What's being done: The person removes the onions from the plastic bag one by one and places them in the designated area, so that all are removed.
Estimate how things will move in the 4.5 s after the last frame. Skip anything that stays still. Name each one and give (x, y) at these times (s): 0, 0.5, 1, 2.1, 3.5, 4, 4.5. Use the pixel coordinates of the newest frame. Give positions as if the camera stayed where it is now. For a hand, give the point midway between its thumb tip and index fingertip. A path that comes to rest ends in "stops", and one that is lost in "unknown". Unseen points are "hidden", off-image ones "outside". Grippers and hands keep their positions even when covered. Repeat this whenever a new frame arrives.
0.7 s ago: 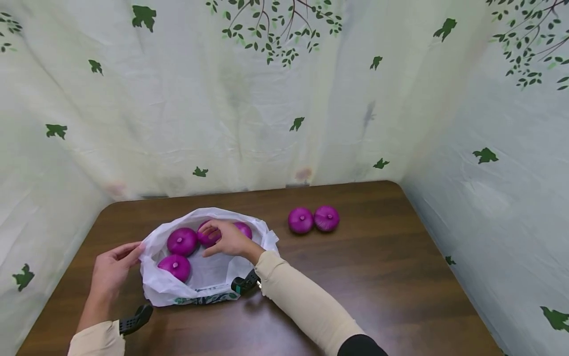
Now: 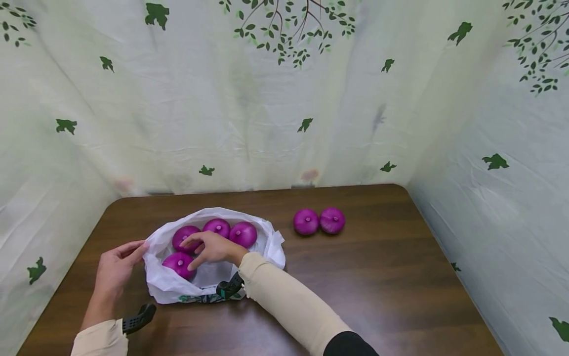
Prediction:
purple onion: (179, 266) (179, 266) (181, 271) (186, 274) (197, 273) (203, 262) (211, 256)
right hand: (177, 257) (176, 264) (178, 268) (179, 274) (189, 273) (196, 261) (204, 255)

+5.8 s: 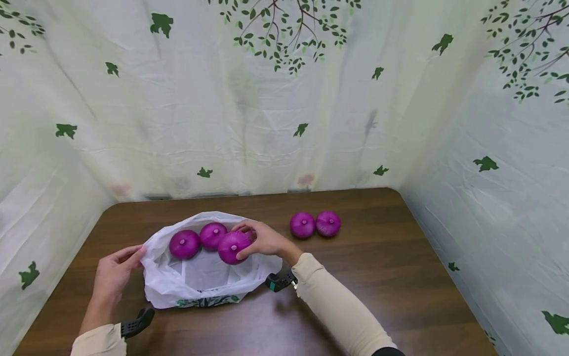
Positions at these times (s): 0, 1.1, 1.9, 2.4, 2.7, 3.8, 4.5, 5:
purple onion: (234, 247) (259, 240) (277, 233) (288, 226) (295, 223) (320, 213) (335, 211) (343, 212)
right hand: (226, 245) (252, 237) (271, 229) (283, 223) (290, 219) (313, 210) (328, 209) (338, 208)

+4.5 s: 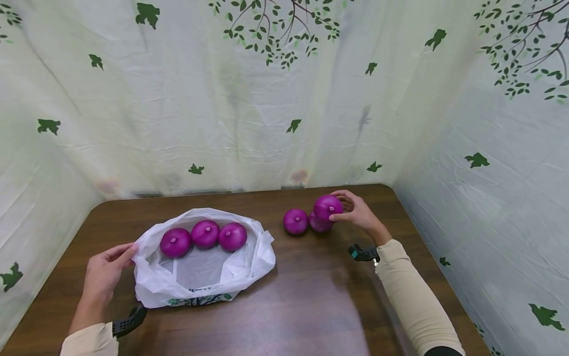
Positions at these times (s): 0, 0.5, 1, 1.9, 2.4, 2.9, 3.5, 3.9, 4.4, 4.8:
purple onion: (328, 209) (337, 209) (345, 207) (350, 212) (350, 218) stops
right hand: (322, 206) (331, 205) (339, 204) (344, 208) (343, 213) (341, 217) (341, 216) (340, 216) (343, 214) (344, 208)

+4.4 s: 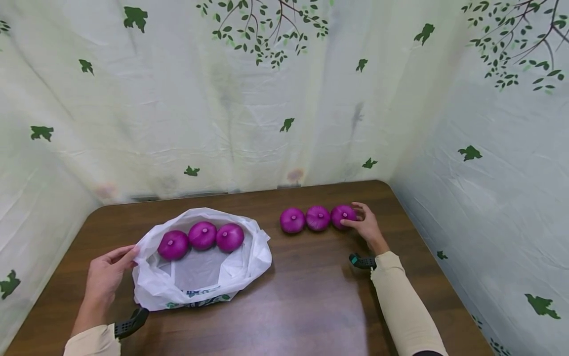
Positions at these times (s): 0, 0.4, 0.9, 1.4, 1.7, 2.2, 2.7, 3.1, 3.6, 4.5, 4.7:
right hand: (339, 211) (339, 205) (331, 201) (317, 199) (306, 199) (285, 202) (261, 209) (241, 219) (225, 228) (212, 235) (212, 234)

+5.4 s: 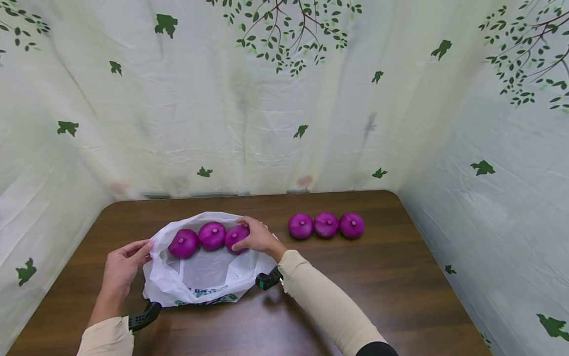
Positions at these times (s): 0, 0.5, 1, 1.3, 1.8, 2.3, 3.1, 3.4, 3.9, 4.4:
purple onion: (237, 238) (237, 239) (236, 239) (236, 240) (235, 243) (232, 242) (246, 240) (252, 240) (264, 238) (276, 238)
right hand: (225, 235) (227, 237) (229, 238) (229, 240) (226, 243) (223, 242) (237, 239) (243, 239) (255, 237) (268, 237)

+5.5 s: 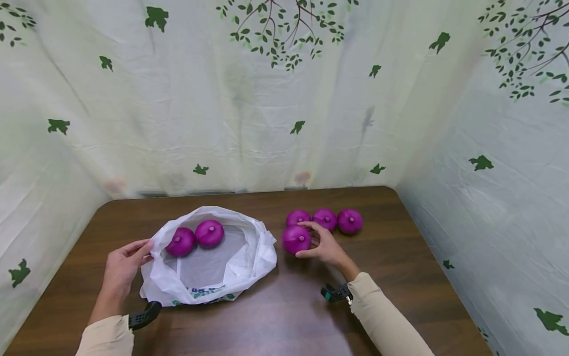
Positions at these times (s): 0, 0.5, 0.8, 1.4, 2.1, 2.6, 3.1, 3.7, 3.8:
right hand: (288, 239) (292, 242) (292, 244) (292, 245) (293, 244) (295, 243) (297, 236) (280, 231) (275, 229)

